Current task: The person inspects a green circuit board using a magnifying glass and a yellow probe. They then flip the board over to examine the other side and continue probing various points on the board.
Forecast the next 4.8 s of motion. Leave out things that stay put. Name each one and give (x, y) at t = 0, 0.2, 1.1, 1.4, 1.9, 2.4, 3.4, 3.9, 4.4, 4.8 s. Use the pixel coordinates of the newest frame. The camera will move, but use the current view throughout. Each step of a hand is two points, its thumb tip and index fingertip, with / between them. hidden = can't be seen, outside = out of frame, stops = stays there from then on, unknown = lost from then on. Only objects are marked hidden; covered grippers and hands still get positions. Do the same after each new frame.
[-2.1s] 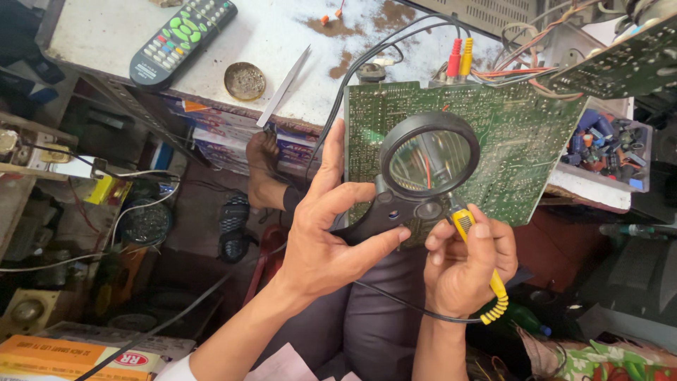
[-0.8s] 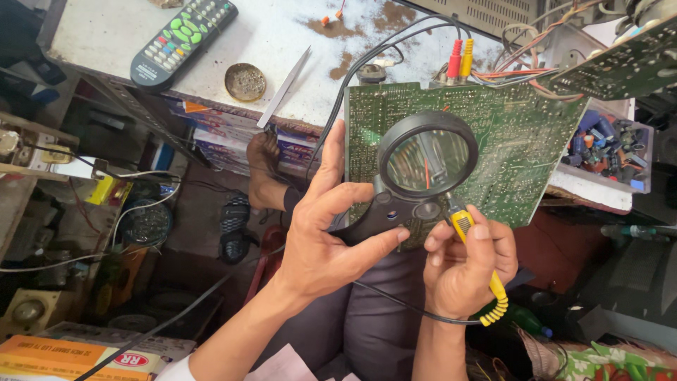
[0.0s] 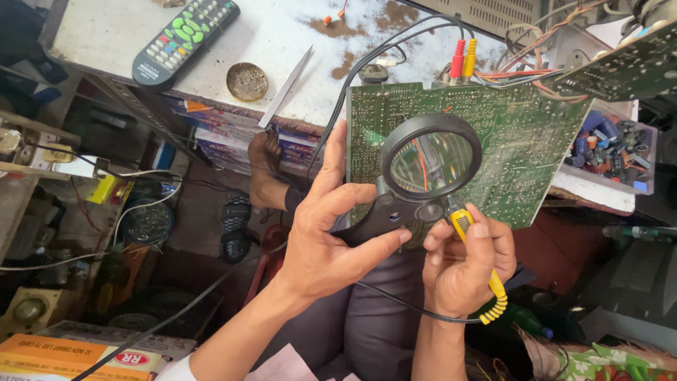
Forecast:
black magnifying glass: (420, 176) (432, 178) (457, 192) (502, 203) (531, 188) (659, 92) outside outside outside outside
yellow-handled soldering iron probe: (463, 223) (475, 226) (498, 242) (528, 249) (548, 234) (651, 167) outside outside outside outside
left hand: (401, 238)/(381, 204) (415, 236)/(396, 203) (443, 253)/(421, 216) (487, 260)/(468, 225) (512, 236)/(495, 201) (630, 167)/(615, 125) outside outside outside outside
right hand: (483, 228)/(471, 217) (496, 230)/(483, 217) (522, 248)/(507, 233) (553, 253)/(537, 238) (570, 229)/(552, 215) outside/(654, 166) outside outside outside outside

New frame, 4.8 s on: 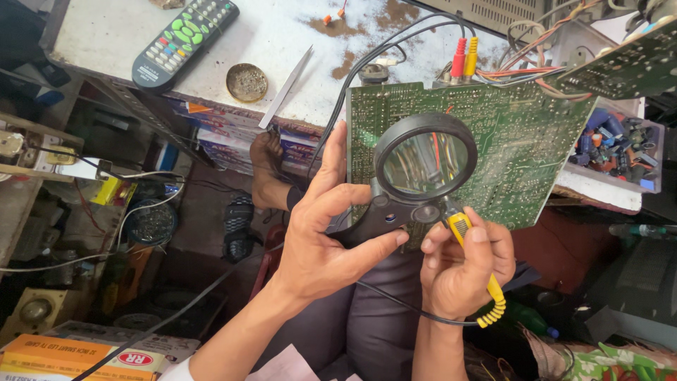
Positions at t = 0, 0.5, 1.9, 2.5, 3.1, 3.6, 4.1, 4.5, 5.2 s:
black magnifying glass: (416, 177) (464, 150) (361, 189) (318, 198) (307, 200) (307, 201) (306, 197) stops
yellow-handled soldering iron probe: (460, 226) (500, 206) (415, 228) (387, 245) (378, 246) (378, 244) stops
left hand: (399, 238)/(380, 200) (441, 216)/(421, 177) (342, 254)/(322, 217) (302, 263)/(279, 226) (290, 265)/(265, 226) (291, 265)/(267, 226) (291, 262)/(267, 224) stops
right hand: (483, 229)/(469, 216) (524, 209)/(508, 197) (433, 229)/(419, 221) (405, 250)/(396, 236) (394, 251)/(386, 236) (396, 248)/(388, 234) stops

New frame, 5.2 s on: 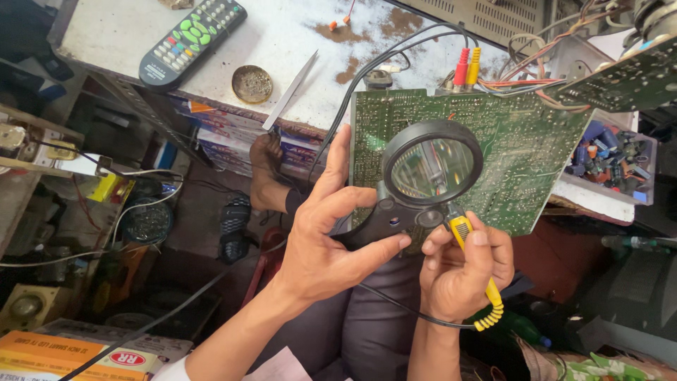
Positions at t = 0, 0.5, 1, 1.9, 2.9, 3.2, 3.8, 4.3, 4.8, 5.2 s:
black magnifying glass: (421, 181) (417, 181) (417, 183) (418, 185) (403, 201) (394, 212) (399, 226) stops
yellow-handled soldering iron probe: (461, 230) (458, 232) (458, 233) (460, 234) (488, 264) (486, 274) (496, 298) (480, 305) (475, 305) (474, 303)
left hand: (402, 241)/(380, 205) (396, 243)/(374, 203) (394, 245)/(374, 208) (397, 246)/(375, 209) (387, 259)/(368, 222) (381, 270)/(361, 235) (387, 286)/(366, 249) (389, 289)/(372, 254) stops
right hand: (482, 235)/(470, 222) (478, 236)/(467, 225) (479, 238)/(468, 227) (480, 240)/(469, 229) (512, 275)/(494, 258) (516, 289)/(489, 263) (520, 303)/(498, 293) (504, 307)/(484, 299) (499, 305)/(477, 299) (497, 303)/(477, 297)

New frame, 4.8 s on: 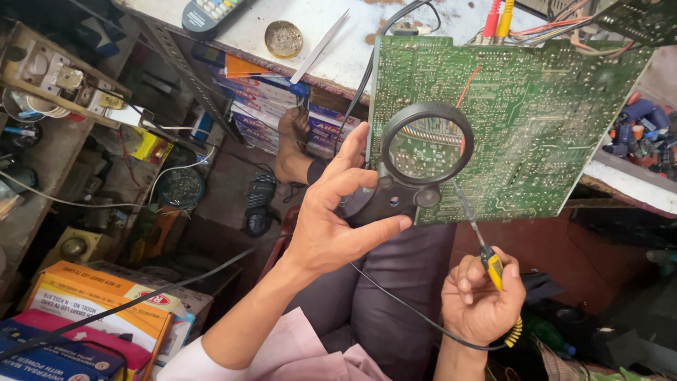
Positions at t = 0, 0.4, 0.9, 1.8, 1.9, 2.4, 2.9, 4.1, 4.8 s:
black magnifying glass: (418, 163) (418, 162) (411, 175) (409, 193) (410, 193) (413, 194) (407, 203) (405, 221) (404, 219)
yellow-handled soldering iron probe: (492, 266) (491, 263) (472, 266) (471, 265) (471, 267) (471, 265) (469, 267) (457, 279) (455, 277)
left hand: (402, 224)/(383, 186) (402, 224)/(382, 186) (399, 234)/(386, 194) (395, 250)/(383, 213) (395, 250)/(384, 213) (399, 250)/(379, 217) (395, 256)/(378, 221) (391, 274)/(372, 240) (390, 275)/(374, 238)
right hand: (518, 267)/(494, 258) (516, 265)/(495, 256) (496, 266)/(475, 253) (494, 268)/(474, 258) (494, 269)/(474, 261) (494, 268)/(475, 260) (492, 269)/(473, 260) (480, 284)/(463, 271) (477, 282)/(460, 270)

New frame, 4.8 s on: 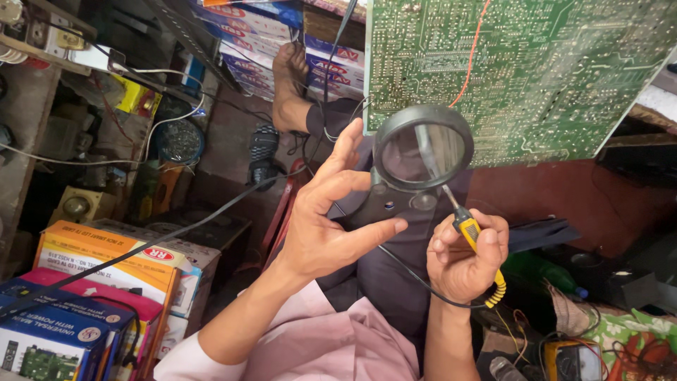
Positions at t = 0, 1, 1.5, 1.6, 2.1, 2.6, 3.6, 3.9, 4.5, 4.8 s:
black magnifying glass: (414, 166) (414, 165) (412, 162) (412, 162) (411, 159) (410, 154) (410, 139) stops
yellow-handled soldering iron probe: (469, 229) (466, 228) (465, 227) (465, 227) (464, 227) (465, 225) (462, 194) (459, 192) (451, 193) (450, 191)
left hand: (397, 229)/(379, 190) (397, 228)/(380, 187) (397, 226)/(381, 184) (397, 226)/(381, 184) (395, 225)/(376, 181) (396, 221)/(374, 179) (394, 204)/(375, 163) stops
right hand: (493, 234)/(475, 221) (492, 234)/(473, 221) (491, 232)/(473, 219) (491, 233)/(473, 219) (490, 232)/(471, 219) (491, 231)/(472, 219) (485, 198)/(474, 182) (482, 196)/(472, 178) (472, 197)/(465, 179) (472, 196)/(464, 179)

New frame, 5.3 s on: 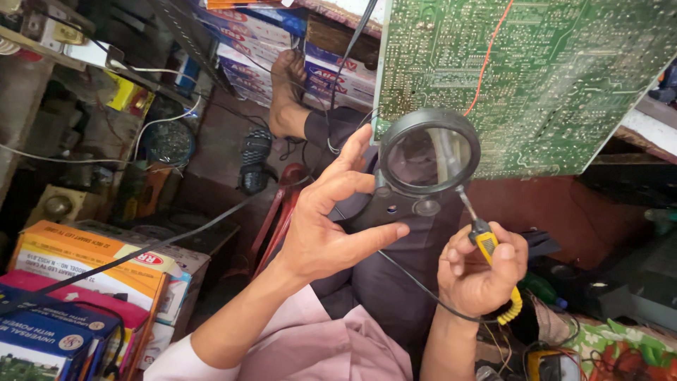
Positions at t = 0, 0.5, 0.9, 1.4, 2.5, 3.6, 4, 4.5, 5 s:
black magnifying glass: (419, 169) (427, 174) (412, 168) (365, 131) (419, 162) (421, 164) (420, 166) (392, 172) (415, 165)
yellow-handled soldering iron probe: (486, 242) (501, 216) (527, 231) (482, 229) (480, 201) (477, 212) (498, 217) (613, 221) (619, 241)
left hand: (397, 234)/(380, 191) (406, 237)/(388, 195) (397, 232)/(388, 189) (379, 203)/(367, 155) (400, 227)/(381, 190) (403, 227)/(381, 190) (403, 227)/(382, 189) (397, 234)/(394, 194) (408, 231)/(394, 190)
right hand: (512, 250)/(496, 229) (524, 224)/(511, 208) (554, 242)/(536, 224) (499, 241)/(496, 223) (500, 207)/(493, 189) (483, 217)/(488, 205) (520, 224)/(511, 208) (633, 229)/(631, 211) (645, 246)/(617, 246)

